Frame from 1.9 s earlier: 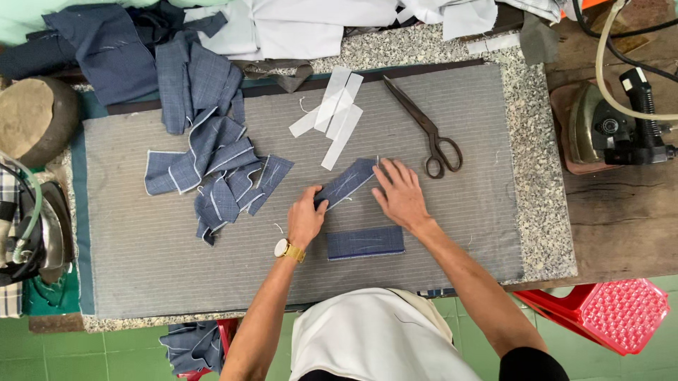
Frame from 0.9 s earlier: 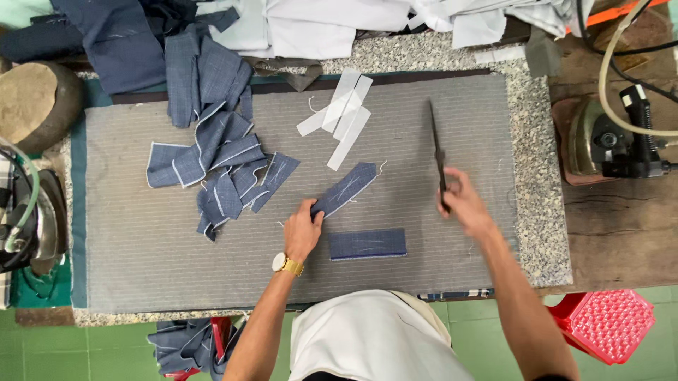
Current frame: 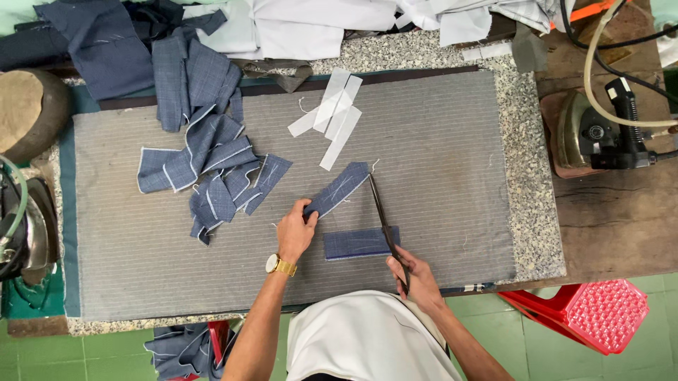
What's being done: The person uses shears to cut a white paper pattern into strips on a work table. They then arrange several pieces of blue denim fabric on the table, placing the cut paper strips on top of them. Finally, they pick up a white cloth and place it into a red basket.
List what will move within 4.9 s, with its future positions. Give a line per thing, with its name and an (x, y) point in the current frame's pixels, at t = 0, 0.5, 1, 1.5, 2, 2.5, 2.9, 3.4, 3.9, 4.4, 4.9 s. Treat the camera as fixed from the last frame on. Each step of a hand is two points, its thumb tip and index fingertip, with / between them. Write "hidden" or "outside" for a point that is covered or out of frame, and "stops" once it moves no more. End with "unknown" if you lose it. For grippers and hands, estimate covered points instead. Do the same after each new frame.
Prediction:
large dark tailor's shears: (388, 235) (446, 151) (451, 140) (444, 134) stops
pointed blue fabric strip: (338, 189) (341, 186) (207, 154) (173, 163) stops
blue fabric rectangle with white edge: (202, 217) (202, 217) (202, 217) (205, 213) (208, 210) (218, 195) (296, 206) (374, 191) (365, 202) (357, 209) (354, 203)
left hand: (316, 215)/(311, 203) (314, 203)/(315, 197) (164, 155)/(166, 151) (210, 173)/(204, 164) (200, 205)/(197, 204) (199, 199)/(193, 196) (283, 207)/(274, 201) (365, 209)/(360, 186) (332, 209)/(323, 198) (338, 212)/(334, 205) (334, 212)/(333, 210)
right hand: (389, 259)/(390, 248) (437, 182)/(454, 168) (447, 180)/(461, 153) (439, 169)/(447, 146) (439, 175)/(444, 153) (410, 171)/(413, 157) (355, 185)/(357, 188) (410, 194)/(411, 190) (414, 220)/(420, 213) (380, 205)/(382, 200) (381, 207)/(390, 193)

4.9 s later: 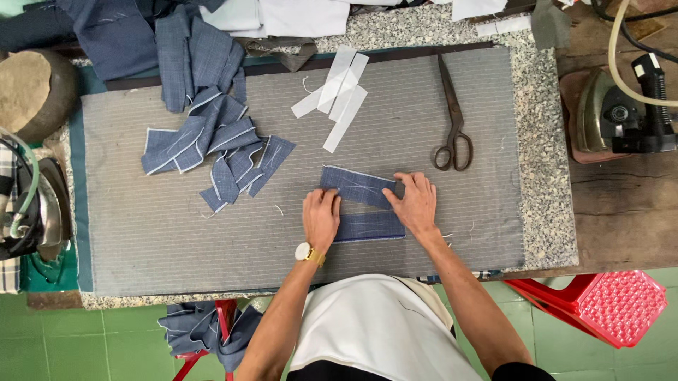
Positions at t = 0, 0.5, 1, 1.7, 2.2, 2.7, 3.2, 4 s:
left hand: (338, 197)/(337, 194) (258, 194)/(255, 180) (348, 217)/(345, 192) (346, 213)/(342, 186) (348, 227)/(340, 199) (360, 218)/(348, 187) (218, 186)/(197, 182) (198, 138)/(195, 138)
right hand: (386, 193)/(396, 178) (384, 194)/(392, 183) (395, 183)/(402, 168) (384, 213)/(390, 185) (386, 220)/(390, 193) (368, 216)/(378, 184) (378, 218)/(384, 186) (377, 216)/(382, 190)

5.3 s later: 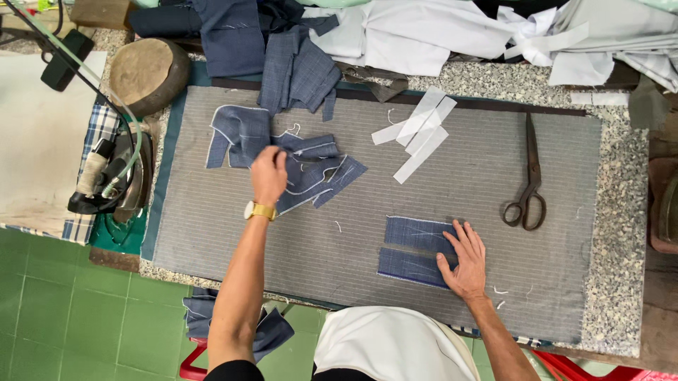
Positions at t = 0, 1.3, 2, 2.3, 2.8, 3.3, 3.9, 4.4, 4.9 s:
blue fabric strip with curved end: (298, 178) (360, 179) (429, 205) stops
left hand: (283, 152)/(281, 150) (369, 181)/(367, 178) (411, 199)/(409, 190) (412, 220)/(411, 206) (435, 244)/(432, 215) (444, 243)/(441, 209) (416, 201)/(407, 176) (415, 201)/(409, 175) (348, 213)/(335, 194)
right hand: (437, 254)/(442, 234) (438, 254)/(446, 232) (482, 298)/(478, 288) (511, 300)/(506, 294) (449, 211)/(450, 208) (490, 297)/(489, 298) (529, 274)/(531, 268) (501, 204)/(534, 186) (502, 237)/(520, 221)

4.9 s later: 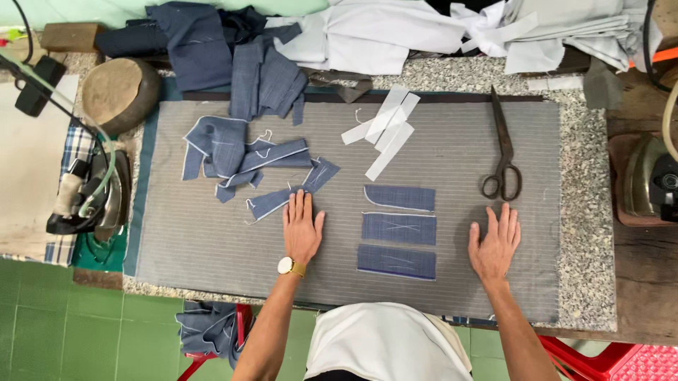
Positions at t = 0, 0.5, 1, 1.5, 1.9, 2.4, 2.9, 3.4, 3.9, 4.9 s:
left hand: (323, 213)/(309, 195) (291, 200)/(284, 194) (279, 172)/(278, 174) (265, 152)/(265, 151) (269, 137)/(268, 137) (270, 158)/(270, 157) (245, 209)/(246, 209) (247, 203)/(249, 202) (250, 249)/(251, 249) (363, 195)/(354, 183)

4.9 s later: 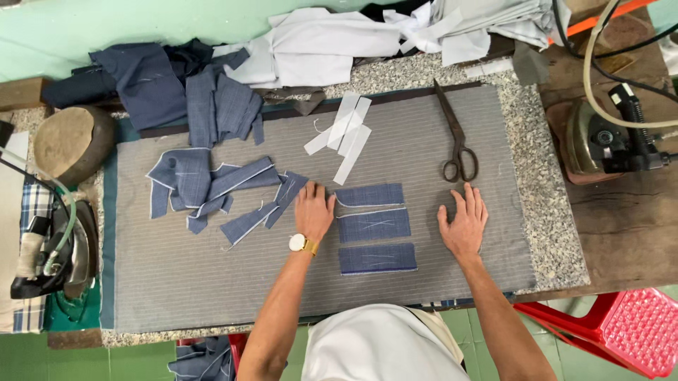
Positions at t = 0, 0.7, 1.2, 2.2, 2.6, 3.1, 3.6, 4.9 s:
white paper strip: (328, 137) (329, 137) (319, 125) (345, 174) (371, 198) (325, 183) (306, 188) (306, 188)
white paper strip: (342, 121) (342, 121) (321, 108) (322, 118) stops
left hand: (334, 198)/(323, 188) (318, 150)/(308, 138) (304, 148)/(302, 147) (310, 183)/(313, 183) (337, 202)/(335, 202) (298, 193)/(299, 193) (334, 209)/(325, 192) (335, 209)/(324, 194)
right hand: (442, 208)/(452, 192) (443, 208)/(454, 192) (443, 207)/(454, 192) (443, 193)/(443, 186) (367, 210)/(359, 192) (515, 268)/(524, 276) (435, 181)/(453, 158) (589, 140)/(644, 113)

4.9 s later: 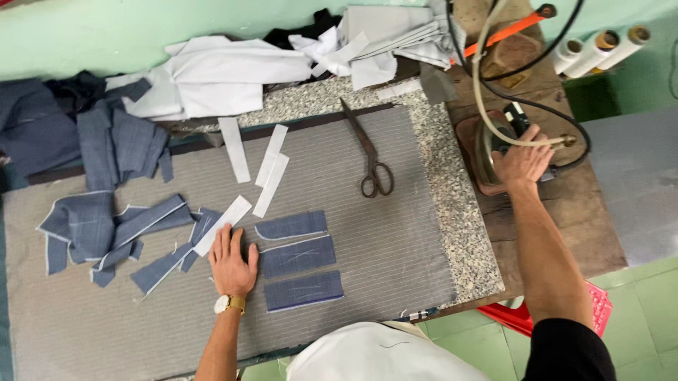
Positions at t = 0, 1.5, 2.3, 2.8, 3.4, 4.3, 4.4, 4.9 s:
left hand: (253, 246)/(241, 230) (252, 245)/(240, 230) (251, 245)/(239, 231) (256, 244)/(241, 229) (254, 244)/(239, 230) (282, 254)/(266, 231) (284, 256)/(268, 231) (278, 232)/(259, 208)
right hand: (493, 154)/(533, 129) (494, 149)/(516, 151) (495, 150)/(518, 152) (442, 174)/(452, 156) (377, 205)/(377, 195) (305, 252)/(305, 231) (305, 251)/(305, 231) (306, 250)/(311, 225)

